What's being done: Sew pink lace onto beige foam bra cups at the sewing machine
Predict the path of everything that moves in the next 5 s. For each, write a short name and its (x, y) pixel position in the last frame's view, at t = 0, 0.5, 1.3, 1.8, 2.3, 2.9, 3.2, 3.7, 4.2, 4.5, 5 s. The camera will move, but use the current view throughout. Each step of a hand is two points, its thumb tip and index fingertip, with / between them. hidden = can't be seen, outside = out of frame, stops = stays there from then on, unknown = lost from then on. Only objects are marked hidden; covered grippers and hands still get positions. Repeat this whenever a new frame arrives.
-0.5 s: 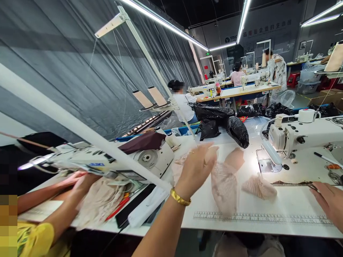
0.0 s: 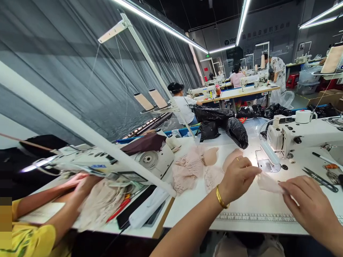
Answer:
pink lace piece: (270, 183) (263, 206) (256, 198) (256, 197) (255, 203) (261, 177) (266, 178) (270, 179) stops
beige foam bra cup: (232, 158) (232, 158) (232, 158) (227, 161) (256, 195) (262, 175) hidden hidden hidden hidden hidden
left hand: (254, 173)/(261, 175) (252, 198)/(253, 186) (222, 159)/(221, 154) (224, 159)/(226, 159) (268, 196)/(267, 179) (259, 188)/(255, 188) (263, 180)/(259, 182) (267, 180)/(265, 181) (270, 180)/(268, 180) (270, 179)/(269, 177) (268, 174)/(267, 172)
right hand: (281, 193)/(275, 190) (265, 195)/(260, 184) (267, 177)/(269, 189) (268, 175)/(265, 181) (264, 185)/(265, 189) (276, 177)/(266, 180) (281, 177)/(271, 179) (283, 181)/(276, 185) (284, 180)/(275, 183) (282, 177)/(275, 180) (282, 173)/(280, 178)

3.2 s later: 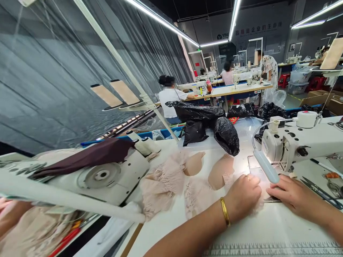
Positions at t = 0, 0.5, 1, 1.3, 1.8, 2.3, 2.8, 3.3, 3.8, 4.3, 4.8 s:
pink lace piece: (262, 193) (266, 194) (268, 194) (270, 191) (267, 189) (262, 177) (258, 218) (277, 237) (276, 231) (280, 226) (280, 227)
beige foam bra cup: hidden hidden hidden hidden hidden hidden (261, 226) (280, 246) (280, 240) (283, 233) (281, 218)
left hand: (258, 193)/(254, 197) (263, 194)/(261, 196) (267, 195)/(264, 194) (267, 194)/(265, 190) (264, 186)/(263, 183) (256, 178)/(260, 175) (253, 223)/(260, 222) (263, 223)/(261, 208) (265, 218)/(268, 203) (272, 211)/(277, 203) (269, 243)/(271, 249)
right hand: (279, 191)/(267, 193) (282, 195)/(273, 201) (282, 194)/(273, 198) (281, 191)/(272, 194) (279, 184)/(277, 190) (278, 185)/(272, 187) (274, 229)/(273, 209) (297, 243)/(293, 206) (290, 229)/(288, 196) (290, 226)/(292, 194) (283, 206)/(278, 207)

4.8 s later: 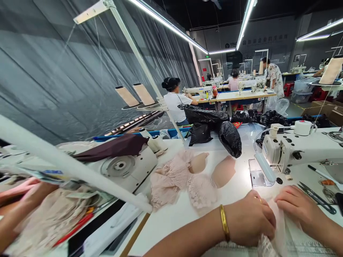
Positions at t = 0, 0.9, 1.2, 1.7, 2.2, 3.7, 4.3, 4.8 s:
pink lace piece: (275, 225) (270, 210) (269, 210) (268, 202) (267, 197) (267, 194) (270, 194) (269, 189)
beige foam bra cup: (277, 216) (268, 195) (267, 195) (266, 190) (265, 186) (266, 194) (270, 194) (269, 189)
left hand: (264, 238)/(266, 243) (257, 208)/(261, 211) (255, 204)/(259, 208) (254, 192)/(255, 198) (260, 189)/(261, 196) (261, 201)/(261, 193) (260, 191)/(261, 193) (260, 185)/(263, 187)
right hand: (279, 207)/(275, 208) (280, 189)/(267, 189) (280, 189)/(267, 188) (277, 201)/(267, 201) (281, 198)/(269, 194) (282, 189)/(270, 185) (282, 188)/(267, 180) (280, 186)/(268, 178)

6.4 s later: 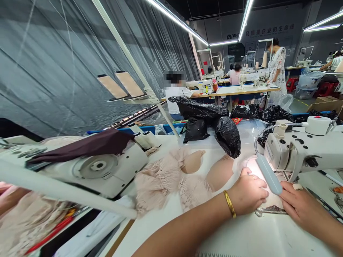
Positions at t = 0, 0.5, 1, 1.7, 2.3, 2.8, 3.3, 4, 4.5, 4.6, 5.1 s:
pink lace piece: (265, 186) (256, 164) stops
pink lace piece: (194, 191) (194, 191) (219, 225) (261, 248) (264, 243) outside (254, 196) (261, 193) (262, 192) (265, 197) (262, 184)
beige foam bra cup: (265, 186) (256, 164) stops
beige foam bra cup: (220, 173) (220, 173) (220, 173) (222, 175) (258, 222) (263, 250) (258, 198) hidden hidden hidden hidden
left hand: (266, 199)/(262, 198) (255, 215)/(253, 210) outside (225, 199)/(224, 191) (241, 218)/(245, 218) outside/(273, 217) (255, 220)/(251, 218) (259, 203)/(258, 204) (264, 203)/(262, 199) (264, 198)/(263, 194) (261, 189)/(263, 189)
right hand: (283, 197)/(270, 193) (283, 198)/(277, 198) (266, 240)/(253, 217) (263, 205)/(263, 214) unknown

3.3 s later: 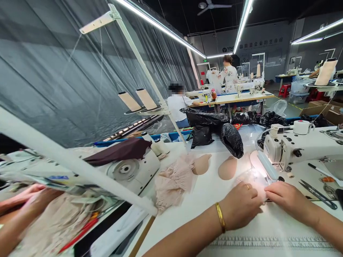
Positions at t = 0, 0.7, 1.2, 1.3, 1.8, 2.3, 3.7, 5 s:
pink lace piece: (256, 186) (262, 184) (263, 184) (266, 188) (263, 178) (251, 166) (253, 218) (268, 216)
beige foam bra cup: (260, 189) hidden hidden hidden hidden hidden (259, 220) (271, 218)
left hand: (259, 205)/(255, 204) (262, 194)/(260, 195) (265, 193)/(264, 190) (265, 189)/(264, 187) (262, 182)/(264, 183) (258, 177)/(260, 176) (244, 214)/(251, 204) (265, 204)/(265, 193)
right hand: (273, 193)/(262, 195) (280, 190)/(269, 190) (279, 189)/(271, 191) (279, 188)/(274, 192) (279, 187)/(275, 192) (278, 186)/(273, 189) (273, 240)/(268, 224) (279, 209)/(278, 188)

